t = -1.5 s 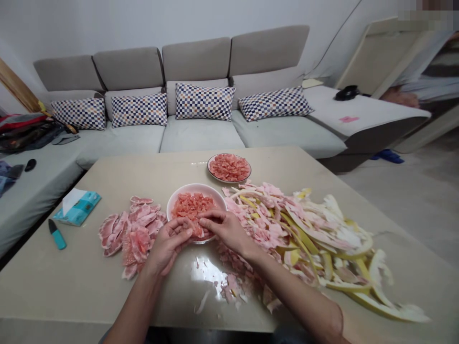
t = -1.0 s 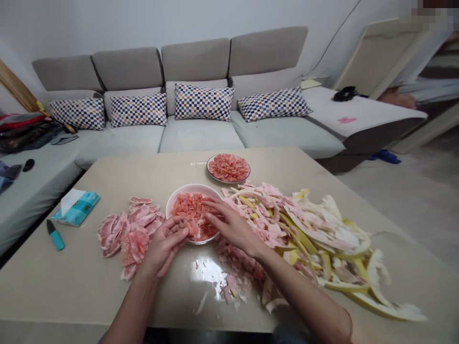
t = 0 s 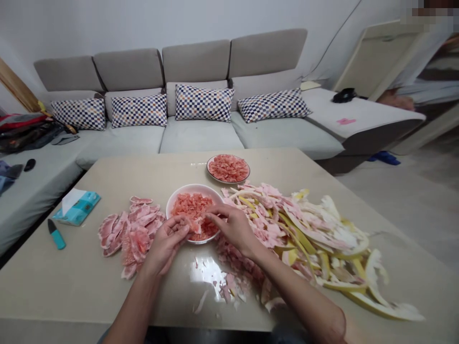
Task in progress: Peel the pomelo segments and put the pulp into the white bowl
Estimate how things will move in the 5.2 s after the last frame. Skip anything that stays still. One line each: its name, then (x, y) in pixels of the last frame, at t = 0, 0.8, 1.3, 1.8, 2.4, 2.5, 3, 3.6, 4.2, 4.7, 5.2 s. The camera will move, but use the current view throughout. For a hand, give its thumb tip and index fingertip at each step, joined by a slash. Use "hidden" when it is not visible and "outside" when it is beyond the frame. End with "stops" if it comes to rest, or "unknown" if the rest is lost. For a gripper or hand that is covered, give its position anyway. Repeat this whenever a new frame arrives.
left hand: (189, 227)/(187, 219) (190, 221)/(188, 218) (191, 221)/(189, 217) (194, 223)/(189, 218) (193, 221)/(193, 214) (195, 223)/(189, 212) (194, 223)/(192, 216) (194, 225)/(196, 218) (193, 225)/(193, 220) (190, 223)/(189, 217) (193, 227)/(195, 218)
right hand: (209, 213)/(206, 215) (199, 216)/(198, 222) (198, 217)/(197, 221) (197, 224)/(199, 230) (200, 222)/(203, 228) (199, 221)/(202, 226) (196, 228)/(198, 233) (201, 229)/(202, 231) (197, 221)/(196, 229) stops

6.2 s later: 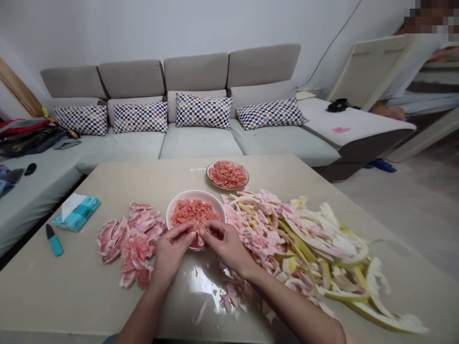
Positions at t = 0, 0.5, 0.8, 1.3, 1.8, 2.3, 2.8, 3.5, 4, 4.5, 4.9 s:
left hand: (195, 233)/(193, 223) (187, 229)/(185, 219) (187, 229)/(186, 220) (193, 232)/(190, 223) (197, 235)/(194, 224) (194, 231)/(193, 224) (191, 230)/(193, 222) (187, 227)/(189, 220) (188, 227)/(191, 220) (196, 231)/(193, 222) (193, 229)/(192, 222)
right hand: (200, 230)/(202, 240) (200, 227)/(199, 227) (195, 238)/(190, 222) (200, 235)/(196, 237) (204, 230)/(208, 241) (197, 229)/(203, 242) (199, 228)/(205, 239) (203, 223)/(208, 229) (198, 226)/(196, 227) (197, 226)/(195, 228) (199, 223)/(196, 230)

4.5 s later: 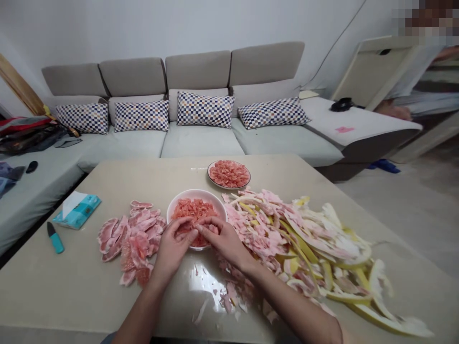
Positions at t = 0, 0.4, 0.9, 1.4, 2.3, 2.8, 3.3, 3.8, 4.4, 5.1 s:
right hand: (198, 226)/(196, 227) (200, 223)/(197, 229) (200, 223)/(199, 230) (205, 218)/(207, 227) (200, 229)/(195, 226) (203, 230)/(200, 232) (203, 226)/(196, 223) (204, 233)/(196, 233) (199, 229)/(195, 224) (202, 226)/(198, 225)

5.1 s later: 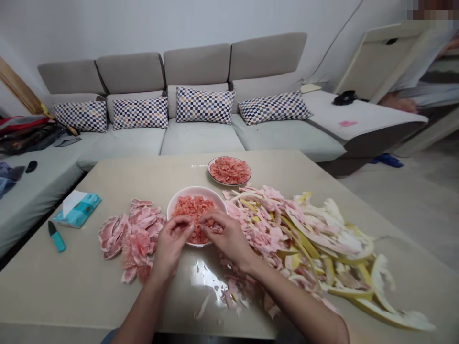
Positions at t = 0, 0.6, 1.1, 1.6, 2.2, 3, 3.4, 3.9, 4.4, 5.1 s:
pink pomelo segment with membrane: hidden hidden hidden hidden hidden (183, 241) (200, 243) (189, 222) (185, 219) (190, 224)
left hand: (193, 227)/(189, 221) (196, 228)/(195, 226) (195, 229)/(191, 223) (189, 221)/(187, 211) (181, 247)/(184, 251) (189, 246)/(195, 242) (203, 240)/(210, 235) (190, 224)/(189, 219) (188, 220)/(185, 216) (192, 222)/(187, 224)
right hand: (202, 224)/(198, 223) (202, 228)/(197, 229) (205, 230)/(200, 230) (209, 225)/(204, 228) (246, 251)/(242, 256) (220, 247)/(217, 253) (214, 226)/(197, 239) (195, 206)/(184, 221) (188, 224)/(186, 210) (201, 214)/(197, 215)

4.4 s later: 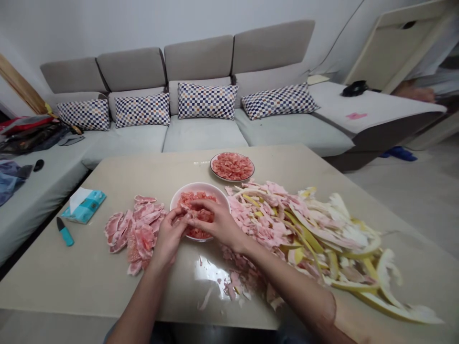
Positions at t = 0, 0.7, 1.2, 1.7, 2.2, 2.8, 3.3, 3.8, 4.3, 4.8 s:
pink pomelo segment with membrane: (188, 214) (193, 219) (192, 219) (192, 221) (191, 222) (194, 221) (189, 219) (193, 223) (187, 214) (188, 212)
left hand: (191, 215)/(188, 211) (195, 218)/(190, 219) (194, 217)/(193, 214) (191, 217)/(192, 215) (190, 216)/(192, 217) (191, 216)/(193, 216) (188, 215)/(189, 213) (192, 217)/(193, 219) (182, 212)/(183, 211) (186, 209)/(193, 206)
right hand: (190, 219)/(189, 205) (204, 209)/(200, 210) (195, 216)/(191, 210) (201, 216)/(199, 216) (210, 209)/(206, 208) (202, 217)/(200, 223) (208, 213)/(202, 210) (198, 221)/(195, 224) (208, 214)/(204, 213) (196, 218)/(193, 219)

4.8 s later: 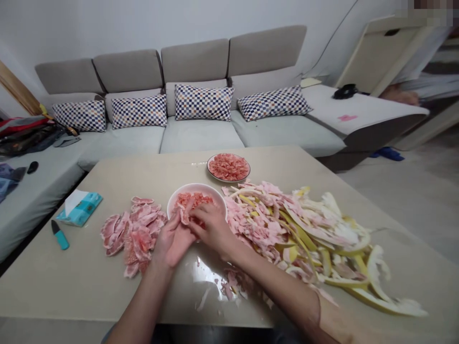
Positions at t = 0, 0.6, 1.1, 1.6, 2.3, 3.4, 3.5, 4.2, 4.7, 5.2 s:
pink pomelo segment with membrane: (185, 213) (188, 216) (190, 219) (192, 220) (189, 220) (191, 224) (193, 224) (189, 221) (188, 222) (184, 220)
left hand: (182, 209)/(190, 206) (182, 213)/(186, 209) (188, 218)/(187, 218) (189, 218)/(190, 219) (184, 216)/(184, 217) (186, 218)/(187, 222) (188, 219)/(189, 222) (183, 217)/(183, 219) (187, 222)/(188, 221) (179, 218)/(177, 217)
right hand: (192, 219)/(190, 219) (193, 225)/(190, 218) (195, 222)/(191, 215) (199, 222)/(193, 216) (201, 221)/(194, 219) (203, 225)/(198, 227) (203, 225)/(200, 229) (197, 222)/(198, 215) (196, 223)/(194, 221) (203, 216)/(199, 207)

